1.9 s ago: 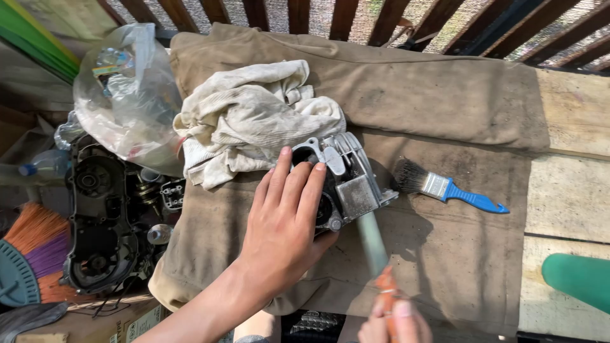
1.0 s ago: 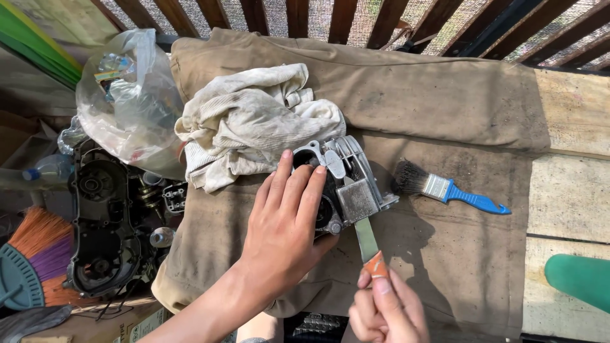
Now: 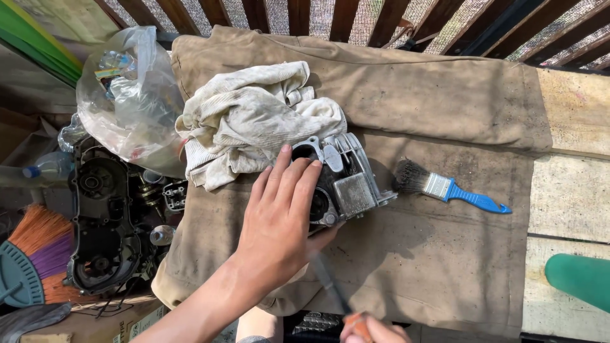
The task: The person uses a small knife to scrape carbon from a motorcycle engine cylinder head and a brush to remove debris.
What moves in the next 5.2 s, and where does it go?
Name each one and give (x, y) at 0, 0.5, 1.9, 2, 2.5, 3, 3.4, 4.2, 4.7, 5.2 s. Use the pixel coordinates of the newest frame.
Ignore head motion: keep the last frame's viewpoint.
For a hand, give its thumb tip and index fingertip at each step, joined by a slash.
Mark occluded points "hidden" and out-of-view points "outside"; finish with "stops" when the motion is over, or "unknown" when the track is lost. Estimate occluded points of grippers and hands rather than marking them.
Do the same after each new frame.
orange-handled knife: (347, 313) (394, 285) (381, 260) (376, 261) (373, 267) (378, 269) (379, 269) (420, 241) stops
blue-handled paintbrush: (450, 190) (450, 190) (450, 190) (450, 190) (450, 190) (450, 190) (450, 190) (450, 190) (436, 201) (461, 213)
left hand: (333, 228)/(316, 163) (334, 226)/(316, 161) (329, 242)/(322, 169) (329, 242)/(322, 169) (330, 241)/(324, 170) (329, 241)/(323, 170) (330, 241)/(322, 170) (334, 226)/(314, 163) (329, 222)/(305, 158) (328, 243)/(318, 176)
right hand: (356, 329)/(350, 324) (415, 312)/(399, 293) (391, 282)/(369, 278) (390, 282)/(368, 277) (384, 286)/(362, 290) (389, 291)/(367, 291) (388, 288)/(367, 288) (437, 253)/(447, 233) (464, 234)/(476, 217) (531, 252)/(509, 231)

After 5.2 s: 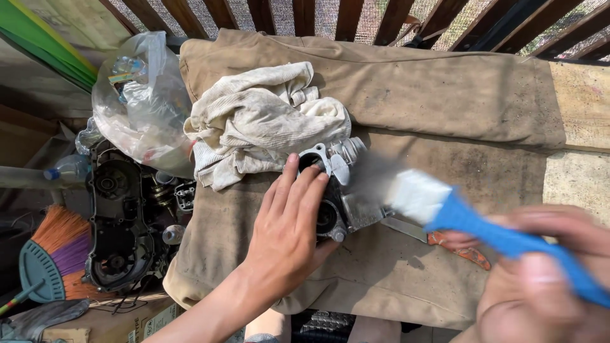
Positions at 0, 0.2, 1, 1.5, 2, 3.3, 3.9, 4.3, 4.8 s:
blue-handled paintbrush: (448, 212) (368, 205) (409, 186) (399, 174) (365, 222) (346, 243) (331, 209) (339, 212) (389, 175)
left hand: (333, 243)/(321, 175) (337, 237)/(303, 165) (335, 240)/(313, 166) (335, 239)/(305, 170) (335, 241)/(312, 175) (333, 228)/(273, 187) (330, 228)/(275, 178) (333, 231)/(285, 185) (329, 232)/(297, 182)
right hand: (536, 251)/(515, 230) (381, 226)/(390, 207) (404, 207)/(425, 196) (384, 191)/(408, 181) (360, 261)/(369, 245) (340, 266)/(356, 238) (333, 247)/(355, 217) (359, 223)/(368, 212) (403, 199)/(422, 184)

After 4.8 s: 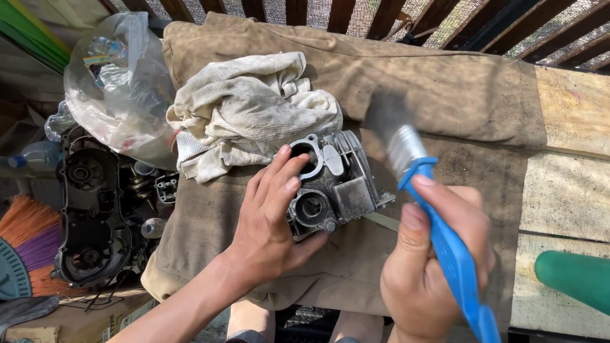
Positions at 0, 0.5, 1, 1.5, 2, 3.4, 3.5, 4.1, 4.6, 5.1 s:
blue-handled paintbrush: (417, 173) (400, 189) (378, 229) (380, 237) (374, 211) (419, 201) (420, 204) (427, 208) (365, 211) (398, 195)
left hand: (325, 229)/(298, 178) (322, 229)/(299, 180) (326, 230)/(305, 179) (325, 236)/(307, 183) (325, 233)/(305, 182) (320, 233)/(327, 176) (321, 234)/(325, 180) (317, 234)/(318, 178) (316, 233)/(298, 165) (324, 233)/(293, 182)
right hand: (409, 197)/(428, 183) (420, 190)/(419, 187) (377, 248)/(387, 223) (378, 262)/(391, 229) (375, 223)/(387, 205) (437, 225)/(444, 206) (439, 229)/(442, 208) (450, 234)/(454, 213) (363, 225)/(374, 209) (397, 223)/(412, 202)

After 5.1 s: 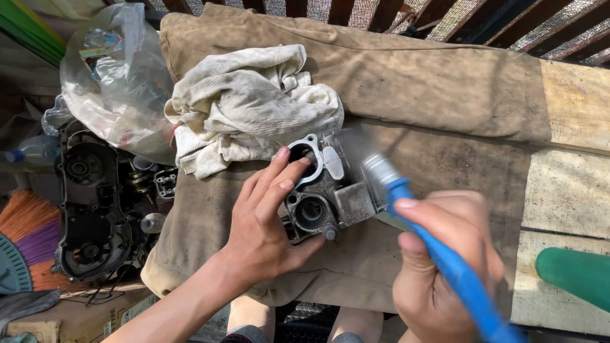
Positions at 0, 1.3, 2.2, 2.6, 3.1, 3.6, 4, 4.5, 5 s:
orange-handled knife: (398, 224) (398, 224) (398, 224) (398, 224) (398, 224) (398, 224) (398, 224) (398, 224) (415, 229)
blue-handled paintbrush: (398, 193) (439, 170) (422, 176) (353, 169) (383, 179) (379, 148) (408, 169) (393, 136) (410, 170)
left hand: (322, 231)/(289, 180) (317, 226)/(294, 177) (319, 235)/(297, 190) (315, 232)/(299, 186) (318, 231)/(299, 189) (319, 234)/(303, 187) (319, 231)/(301, 184) (319, 236)/(306, 193) (317, 237)/(301, 197)
right hand: (397, 222)/(412, 200) (443, 204)/(453, 195) (421, 194)/(440, 181) (342, 210)/(352, 179) (379, 225)/(391, 202) (378, 188)/(371, 156) (402, 188)/(420, 177) (390, 159)/(396, 145) (416, 242)/(431, 218)

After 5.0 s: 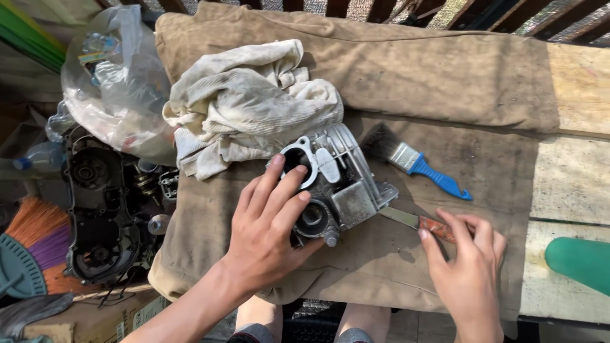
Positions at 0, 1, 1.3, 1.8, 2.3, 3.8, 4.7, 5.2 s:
orange-handled knife: (422, 223) (424, 184) (396, 182) (391, 188) (354, 200) (351, 200) (349, 199) (357, 192)
right hand: (423, 236)/(439, 211) (491, 217)/(517, 212) (443, 221)/(480, 202) (436, 227)/(481, 211) (363, 244)/(381, 239) (366, 246)/(376, 224) (347, 248)/(366, 241) (360, 251)/(375, 232)

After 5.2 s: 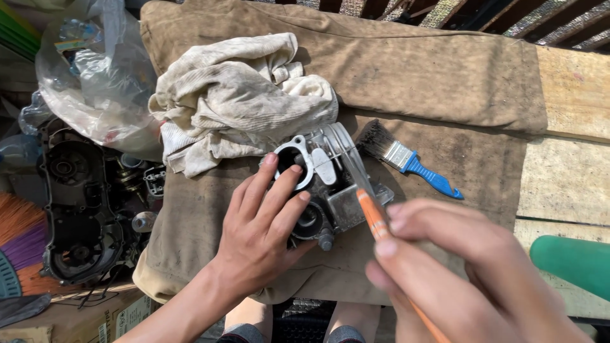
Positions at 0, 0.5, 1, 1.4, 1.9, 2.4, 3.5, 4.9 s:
silver engine cylinder head: (322, 186) (321, 187) (323, 187) (324, 188) (322, 190) (317, 202) (328, 218) (341, 224)
orange-handled knife: (363, 195) (420, 205) (405, 191) (401, 204) (407, 190) (411, 249) (431, 283) (423, 282)
left hand: (312, 238)/(304, 192) (311, 238)/(303, 195) (313, 238)/(305, 194) (314, 239)/(306, 195) (313, 240)/(305, 202) (306, 243)/(299, 223) (313, 250)/(319, 250) (323, 265)/(328, 267)
right hand: (362, 255)/(380, 236) (486, 257)/(508, 264) (449, 232)/(491, 218) (441, 238)/(463, 233) (477, 229)/(482, 213) (474, 317)/(485, 299) (506, 327)/(495, 307) (507, 341)/(494, 326)

